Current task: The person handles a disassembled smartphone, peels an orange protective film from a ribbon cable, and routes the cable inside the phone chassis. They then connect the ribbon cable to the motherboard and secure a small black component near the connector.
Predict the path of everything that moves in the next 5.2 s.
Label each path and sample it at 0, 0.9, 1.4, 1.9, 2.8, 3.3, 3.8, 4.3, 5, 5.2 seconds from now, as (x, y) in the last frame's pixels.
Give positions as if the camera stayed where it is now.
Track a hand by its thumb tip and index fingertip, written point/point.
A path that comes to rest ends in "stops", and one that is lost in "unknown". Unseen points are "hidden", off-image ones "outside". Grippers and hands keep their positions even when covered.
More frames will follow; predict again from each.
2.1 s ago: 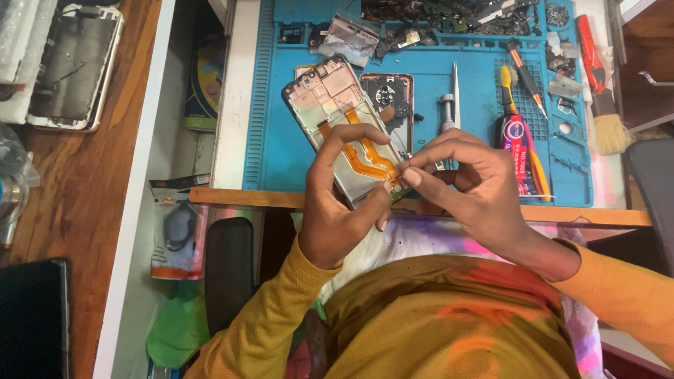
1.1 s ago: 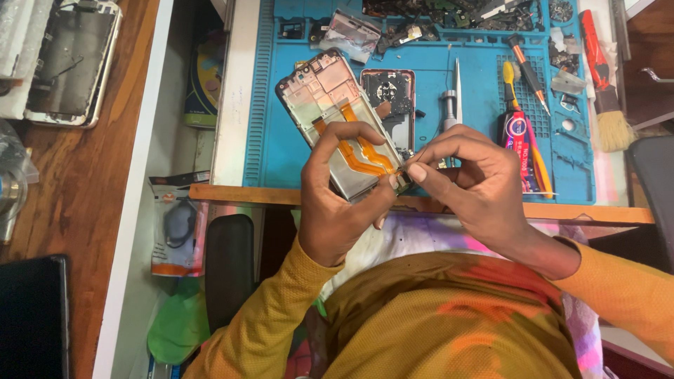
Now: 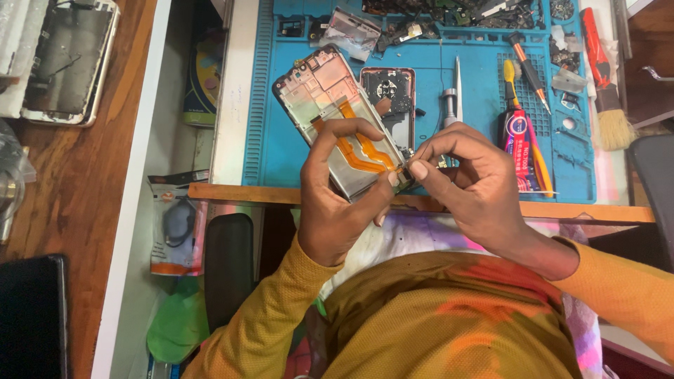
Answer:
phone chassis with orange ribbon cables: (340, 123) (342, 125) (342, 127) (341, 128) (346, 129) (345, 127) (347, 126) (361, 131) (346, 127) (343, 126)
thin black antenna cable: (439, 109) (440, 110) (436, 110) (432, 111) (396, 148) (395, 148) hidden hidden hidden hidden
left hand: (393, 180)/(375, 141) (393, 181)/(379, 139) (391, 178)/(379, 139) (389, 179)/(377, 137) (392, 183)/(379, 131) (394, 182)/(381, 131) (393, 184)/(382, 137) (393, 193)/(395, 145) (386, 184)/(382, 134) (389, 178)/(380, 131)
right hand: (418, 168)/(416, 163) (416, 166)/(416, 160) (416, 167)/(414, 162) (412, 167)/(411, 163) (409, 177)/(401, 152) (409, 176)/(402, 151) (410, 180)/(404, 154) (408, 191)/(405, 163) (410, 180)/(400, 157) (411, 168)/(399, 155)

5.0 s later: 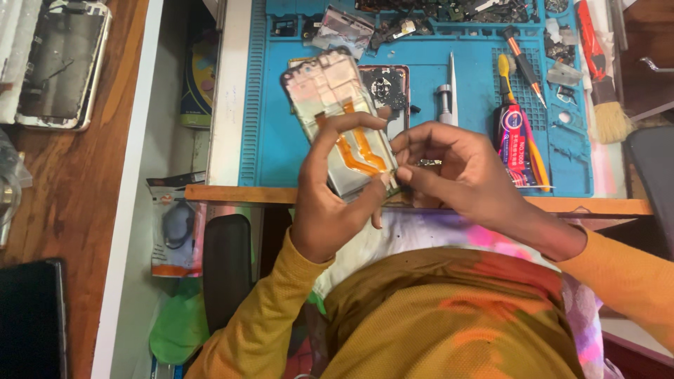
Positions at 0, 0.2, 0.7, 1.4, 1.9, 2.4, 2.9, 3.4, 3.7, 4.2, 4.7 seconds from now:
phone chassis with orange ribbon cables: (340, 124) (337, 123) (339, 124) (337, 124) (338, 126) (343, 131) (349, 138) (368, 143) (378, 152) (395, 155) (400, 158)
thin black antenna cable: hidden hidden (394, 151) (386, 151) hidden hidden hidden (408, 143) (417, 152) (432, 152) (436, 156)
left hand: (381, 181)/(376, 131) (384, 175)/(374, 127) (387, 181)/(373, 127) (385, 187)/(370, 129) (389, 183)/(373, 133) (394, 192)/(376, 136) (398, 199)/(374, 134) (405, 210)/(290, 106) (412, 213)/(314, 95) (420, 222)/(341, 92) (421, 223)/(347, 90)
right hand: (406, 176)/(396, 153) (407, 164)/(394, 151) (408, 166)/(403, 162) (404, 170)/(398, 156) (411, 173)/(395, 157) (410, 177)/(398, 164) (413, 183)/(403, 170) (417, 179)/(408, 155) (423, 170)/(417, 157) (438, 154)/(438, 161) (444, 139)/(443, 164)

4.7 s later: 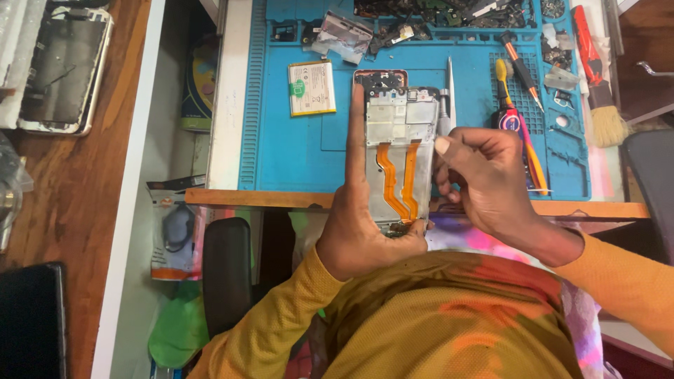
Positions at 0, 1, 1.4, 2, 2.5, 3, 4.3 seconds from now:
phone chassis with orange ribbon cables: (400, 160) (347, 133) (351, 133) (350, 130) (357, 137) (376, 149) (271, 119)
thin black antenna cable: (435, 158) hidden hidden hidden hidden hidden (306, 101)
left hand: (421, 224)/(348, 93) (394, 177)/(277, 112) (394, 175)/(287, 115) (389, 181)/(285, 104) (390, 182)/(295, 103) (396, 194)/(322, 95) (300, 151)/(210, 76)
right hand: (443, 141)/(442, 166) (419, 179)/(398, 162) (414, 181)/(392, 161) (417, 177)/(393, 164) (414, 187)/(396, 170) (419, 167)/(410, 165) (467, 85)/(455, 79)

